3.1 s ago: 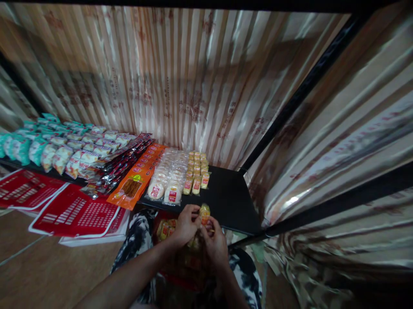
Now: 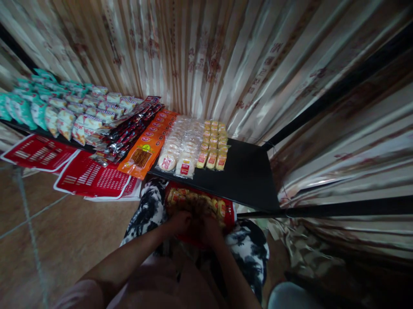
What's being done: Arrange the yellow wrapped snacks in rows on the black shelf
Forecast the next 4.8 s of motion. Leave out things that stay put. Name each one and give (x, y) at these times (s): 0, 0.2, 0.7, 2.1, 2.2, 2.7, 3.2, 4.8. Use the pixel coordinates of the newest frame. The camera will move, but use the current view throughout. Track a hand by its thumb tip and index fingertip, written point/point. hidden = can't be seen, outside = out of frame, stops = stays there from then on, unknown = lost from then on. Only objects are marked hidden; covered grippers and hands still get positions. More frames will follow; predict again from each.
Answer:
yellow wrapped snack with red label: hidden hidden (200, 212) (207, 170) (207, 169) (213, 165) stops
left hand: (191, 220)/(195, 221) (196, 220)/(197, 216) (195, 211)/(195, 210) (203, 196)/(206, 185) (204, 193)/(207, 182) (210, 188)/(215, 175) (209, 185)/(212, 174) unknown
right hand: (204, 223)/(200, 221) (203, 219)/(201, 219) (208, 211)/(212, 207) (211, 172)/(213, 165) (212, 171)/(213, 164) (218, 167)/(219, 164) (217, 172)/(217, 167) (183, 199)/(178, 197)

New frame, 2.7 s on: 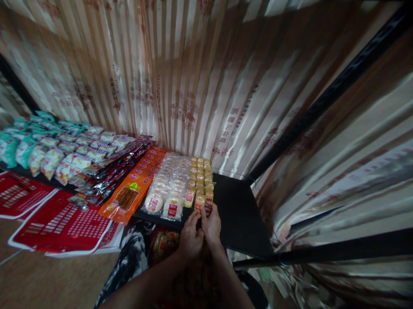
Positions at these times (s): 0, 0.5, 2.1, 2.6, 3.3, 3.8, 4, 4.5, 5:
yellow wrapped snack with red label: hidden hidden hidden hidden (173, 252) (194, 241) (203, 234) (214, 214) (209, 209)
right hand: (203, 207)/(205, 203) (204, 212)/(203, 206) (170, 247)/(163, 244) (168, 246)/(164, 243) (179, 259)/(176, 251) (198, 251)/(197, 239) (206, 242)/(205, 232) (218, 219)/(217, 212) (213, 212)/(212, 207)

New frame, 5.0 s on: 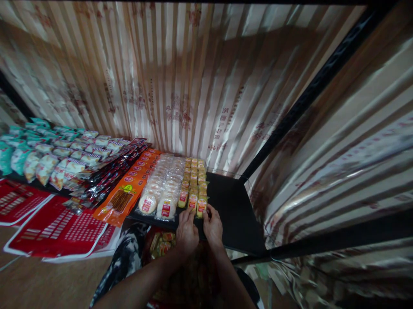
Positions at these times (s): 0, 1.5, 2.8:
left hand: (191, 229)/(195, 211) (198, 215)/(203, 207) (196, 218)/(202, 206)
right hand: (206, 211)/(205, 206) (205, 209)/(204, 207) (211, 187)/(208, 182)

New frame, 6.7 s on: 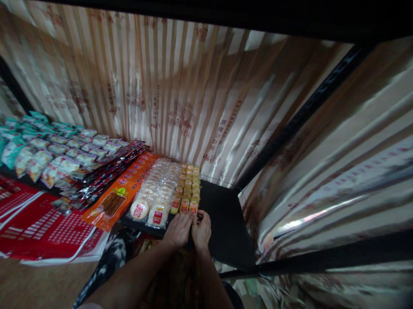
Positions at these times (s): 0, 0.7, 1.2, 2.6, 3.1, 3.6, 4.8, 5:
yellow wrapped snack with red label: hidden hidden hidden hidden hidden hidden (183, 258) (184, 247)
right hand: (196, 214)/(197, 213) (196, 213)/(196, 211) (196, 213)/(197, 210) (176, 267)/(172, 262) (182, 272)/(183, 262) (183, 271)/(180, 262) (187, 269)/(193, 257) (187, 254)/(194, 245)

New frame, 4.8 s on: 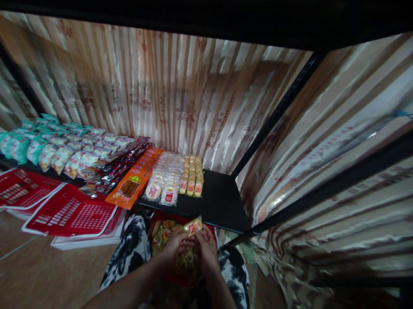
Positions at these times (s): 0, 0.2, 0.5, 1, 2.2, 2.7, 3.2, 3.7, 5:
yellow wrapped snack with red label: (193, 227) (193, 219) (191, 202) (185, 191) stops
left hand: (191, 231)/(190, 231) (191, 230)/(187, 232) (189, 221)/(188, 217) (186, 207)/(187, 200) (187, 201)/(186, 197) (185, 230)/(188, 226) (185, 240)/(189, 236) (184, 240)/(188, 238) (180, 229)/(184, 225)
right hand: (198, 230)/(201, 224) (197, 220)/(202, 215) (194, 202)/(197, 196) (188, 192)/(190, 186) (189, 200)/(187, 192) (194, 228)/(192, 226) (189, 235)/(185, 234) (188, 238)/(186, 234) (194, 233)/(192, 225)

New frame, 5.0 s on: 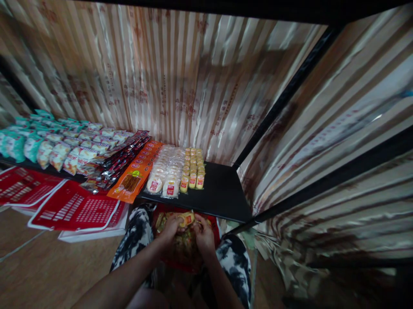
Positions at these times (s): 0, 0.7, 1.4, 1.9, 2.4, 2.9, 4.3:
yellow wrapped snack with red label: (187, 220) (188, 222) (197, 196) (195, 189) stops
left hand: (183, 220)/(186, 217) (187, 214)/(188, 217) (191, 198)/(193, 194) (189, 196)/(192, 191) stops
right hand: (197, 224)/(194, 216) (190, 230)/(190, 216) (196, 200)/(201, 193) (194, 191)/(197, 190) (194, 191)/(194, 189) (197, 192)/(193, 188) (173, 239)/(167, 233)

